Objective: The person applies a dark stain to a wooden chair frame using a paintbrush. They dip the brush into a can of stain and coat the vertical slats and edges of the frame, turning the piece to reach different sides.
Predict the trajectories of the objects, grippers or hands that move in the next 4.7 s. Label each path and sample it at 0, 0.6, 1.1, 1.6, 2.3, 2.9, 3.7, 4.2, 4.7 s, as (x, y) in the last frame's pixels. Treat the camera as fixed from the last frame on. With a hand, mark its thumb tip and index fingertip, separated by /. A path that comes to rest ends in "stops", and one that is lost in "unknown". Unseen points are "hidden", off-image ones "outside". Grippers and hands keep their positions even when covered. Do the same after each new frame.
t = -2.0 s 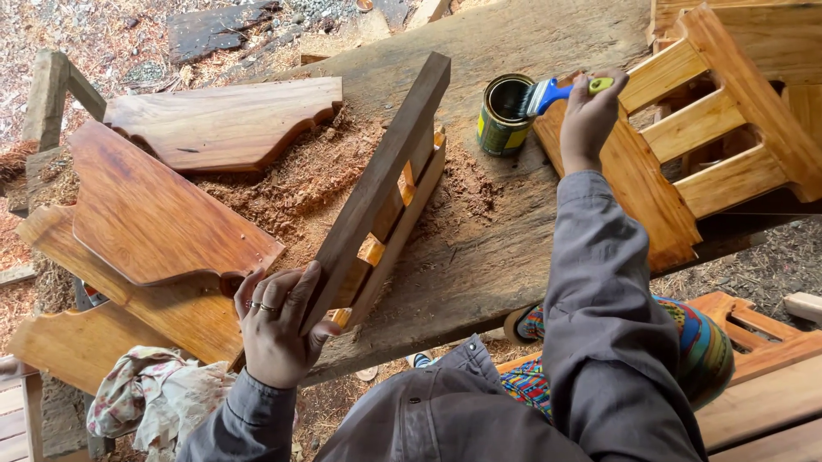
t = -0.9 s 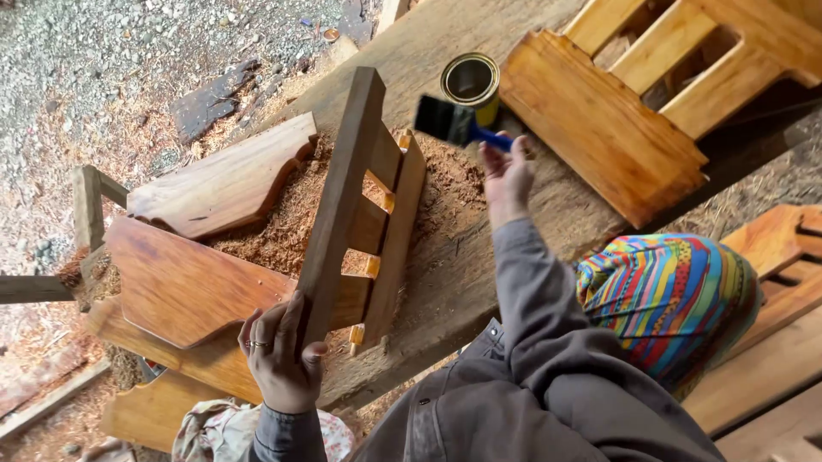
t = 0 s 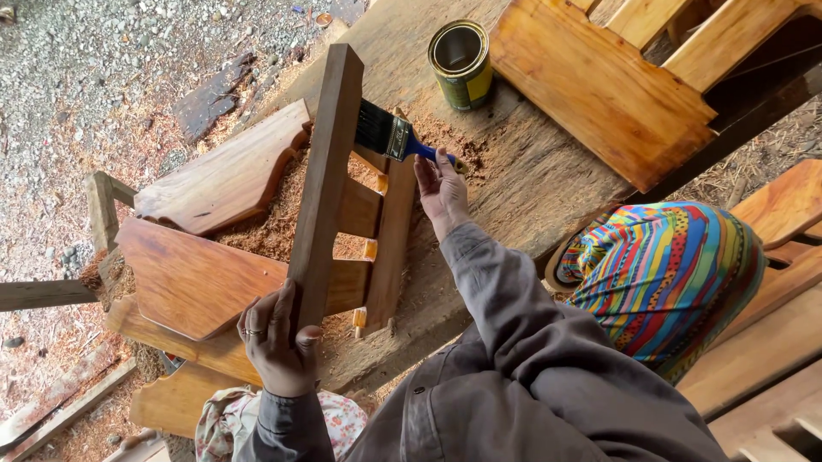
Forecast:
blue-handled paintbrush: (407, 141) (426, 154) (442, 156) (424, 125) (429, 123) (435, 144) (452, 145) (382, 154) (380, 231)
left hand: (313, 333)/(288, 284) (317, 332)/(289, 286) (315, 333)/(288, 286) (327, 340)/(293, 286) (326, 341)/(294, 285) (325, 339)/(292, 284) (325, 343)/(294, 283) (323, 336)/(293, 282) (309, 336)/(272, 287)
right hand: (440, 152)/(437, 153) (464, 157)/(472, 163) (463, 150)/(474, 151) (457, 113)/(465, 120) (462, 118)/(468, 125) (467, 142)/(473, 148) (485, 147)/(491, 152) (407, 179)/(411, 170) (412, 226)/(416, 215)

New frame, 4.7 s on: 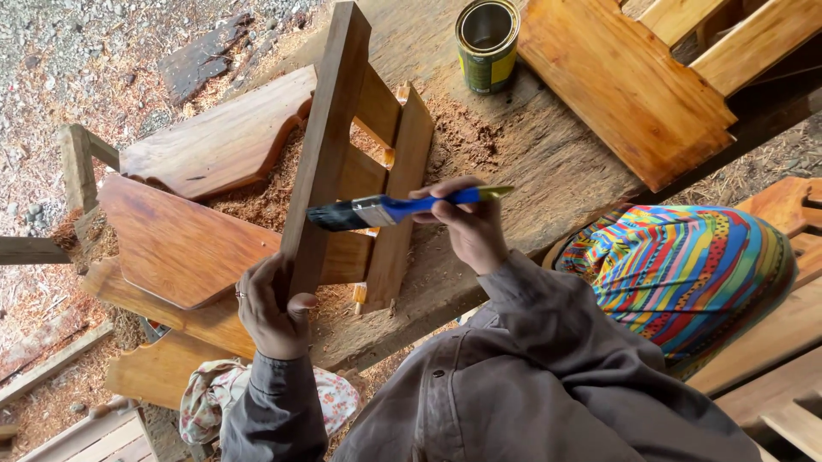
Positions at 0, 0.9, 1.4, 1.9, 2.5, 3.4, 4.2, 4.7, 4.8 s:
blue-handled paintbrush: (398, 208) (421, 61) (362, 258) (409, 230) (355, 340) (407, 264) (409, 262) (394, 346) (392, 329)
slatted wooden chair frame with dark rail: (353, 167) (348, 174) (341, 181) (341, 194) (342, 206) (350, 207) stops
left hand: (318, 311)/(279, 258) (308, 321)/(280, 268) (317, 328)/(259, 278) (317, 338)/(295, 272) (287, 337)/(287, 277) (312, 326)/(304, 275) (275, 298)/(299, 272) (263, 294)/(297, 271) (260, 294)/(300, 273)
right hand: (433, 205)/(437, 194) (449, 72)/(458, 66) (390, 274)/(397, 264) (447, 239)/(460, 237) (377, 367)/(388, 359) (443, 267)/(457, 269) (439, 256)/(452, 261) (421, 344)/(431, 342) (424, 320)/(436, 325)

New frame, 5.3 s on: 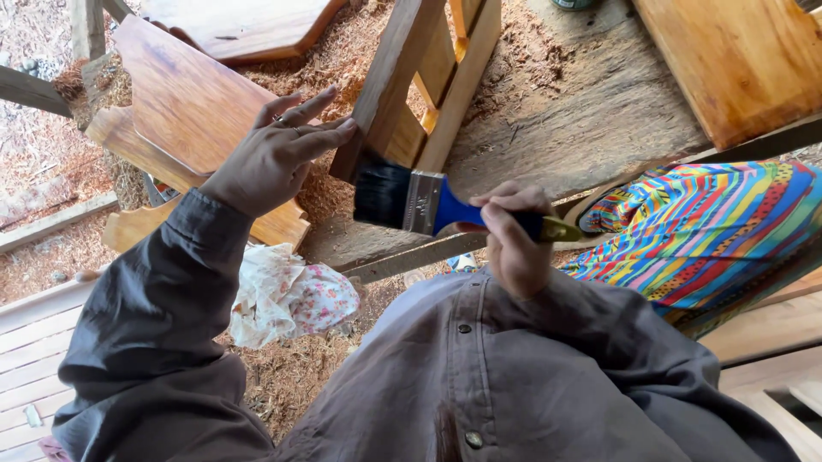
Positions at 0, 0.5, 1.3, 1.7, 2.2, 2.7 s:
blue-handled paintbrush: (450, 208) (553, 6) (495, 89) (499, 79) (520, 63) (509, 64)
slatted wooden chair frame with dark rail: (428, 62) (428, 64) (421, 56) (420, 52) (410, 55) (413, 48)
left hand: (301, 145)/(354, 130) (309, 169)/(356, 129) (346, 173)/(344, 133) (343, 171)/(337, 136) (332, 167)/(326, 128) (334, 170)/(331, 124)
right hand: (490, 207)/(500, 209) (601, 6)/(614, 15) (522, 82)/(535, 92) (519, 69)/(530, 72) (544, 55)/(552, 62) (529, 54)/(535, 66)

